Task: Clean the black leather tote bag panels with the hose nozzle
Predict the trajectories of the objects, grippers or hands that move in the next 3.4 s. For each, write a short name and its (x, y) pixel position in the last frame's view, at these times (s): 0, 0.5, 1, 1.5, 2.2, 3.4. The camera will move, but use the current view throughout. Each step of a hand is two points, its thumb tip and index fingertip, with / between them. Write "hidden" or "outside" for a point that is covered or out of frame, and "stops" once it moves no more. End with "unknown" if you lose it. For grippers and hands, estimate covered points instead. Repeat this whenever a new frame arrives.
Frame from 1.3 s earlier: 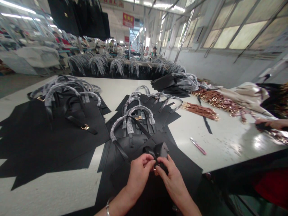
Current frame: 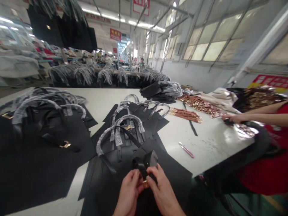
black hose nozzle: (152, 164) (156, 164) (166, 191) (161, 182) (142, 203) hidden
black leather tote panel with gold buckle strap: (143, 187) (138, 176) (144, 192) (143, 192) (139, 199) (143, 204)
left hand: (140, 170)/(141, 175) (151, 174)/(150, 177) (145, 164)/(148, 171) (138, 162)/(146, 171) (124, 166)/(129, 164) (112, 170)/(108, 171)
right hand: (149, 179)/(144, 176) (155, 181)/(151, 164) (171, 208)/(166, 183) (163, 189)/(162, 173) (142, 213)/(143, 192) unknown

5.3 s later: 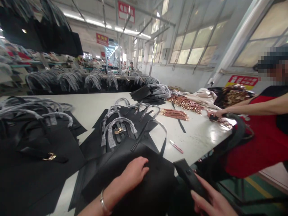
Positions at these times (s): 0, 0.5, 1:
left hand: (149, 166)/(150, 162) (145, 180)/(150, 172) (145, 178)/(150, 172)

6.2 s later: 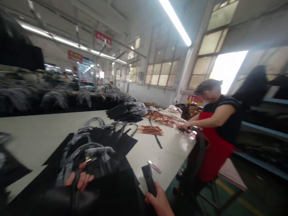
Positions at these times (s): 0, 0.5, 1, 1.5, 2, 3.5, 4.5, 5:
black hose nozzle: (149, 181) (150, 181) (150, 180) (150, 181) (150, 181) (138, 180) (123, 194) (106, 212)

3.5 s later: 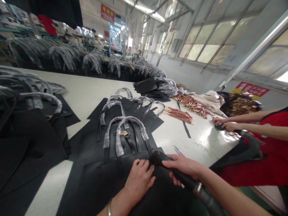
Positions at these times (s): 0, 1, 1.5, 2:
black hose nozzle: (166, 164) (151, 172) (135, 182) (130, 177)
left hand: (155, 177)/(155, 167) (148, 201)/(152, 185) (151, 199)/(155, 190) (152, 199)/(154, 186)
right hand: (162, 162)/(161, 164) (147, 174)/(144, 172) (133, 190)/(130, 182) (124, 184)/(122, 177)

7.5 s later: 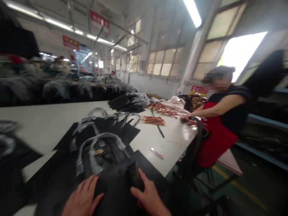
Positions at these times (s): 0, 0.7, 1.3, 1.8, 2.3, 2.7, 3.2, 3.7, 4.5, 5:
black hose nozzle: (135, 177) (118, 194) (111, 184) (87, 206) (134, 161) (179, 173) (168, 172) (162, 156) (161, 167) (164, 171)
black leather tote panel with wrapped handle: (119, 192) (117, 205) (116, 208) (116, 208) (119, 214) (119, 205) (114, 204) (110, 205) (108, 206) (108, 208)
left hand: (98, 196)/(97, 182) outside/(106, 211) outside outside outside/(116, 214) outside/(122, 201) outside/(112, 211) outside/(109, 214) (145, 198)/(148, 179) (146, 197)/(148, 178)
right hand: (134, 192)/(140, 171) (113, 200)/(115, 189) (107, 190)/(112, 177) outside/(81, 202) (129, 167)/(133, 156) (174, 171)/(175, 166) (165, 165)/(165, 170) (157, 152)/(158, 155) (157, 163)/(157, 165) (159, 168)/(159, 169)

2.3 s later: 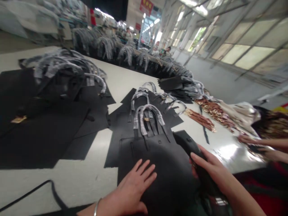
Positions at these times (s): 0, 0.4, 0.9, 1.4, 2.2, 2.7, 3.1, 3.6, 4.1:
black hose nozzle: (191, 150) (235, 196) (213, 181) (215, 163) (205, 171) (209, 178) (203, 165) (187, 165) (156, 166)
black leather tote panel with wrapped handle: (155, 174) (155, 168) (152, 164) (150, 163) (147, 162) (147, 163) (148, 163) (161, 168) (159, 167)
left hand: (147, 212)/(158, 174) (152, 196)/(161, 169) (140, 186)/(153, 169) (140, 187)/(152, 170) (178, 181)/(185, 169) (179, 181)/(185, 169) (189, 182)/(189, 167) (151, 153)/(154, 152) (127, 148)/(126, 143)
right hand: (190, 154)/(187, 144) (232, 190)/(227, 184) (212, 173)/(207, 176) (210, 156)/(207, 158) (204, 165)/(200, 166) (206, 172)/(200, 170) (204, 169)/(199, 160) (187, 173)/(186, 160) (156, 178)/(156, 158)

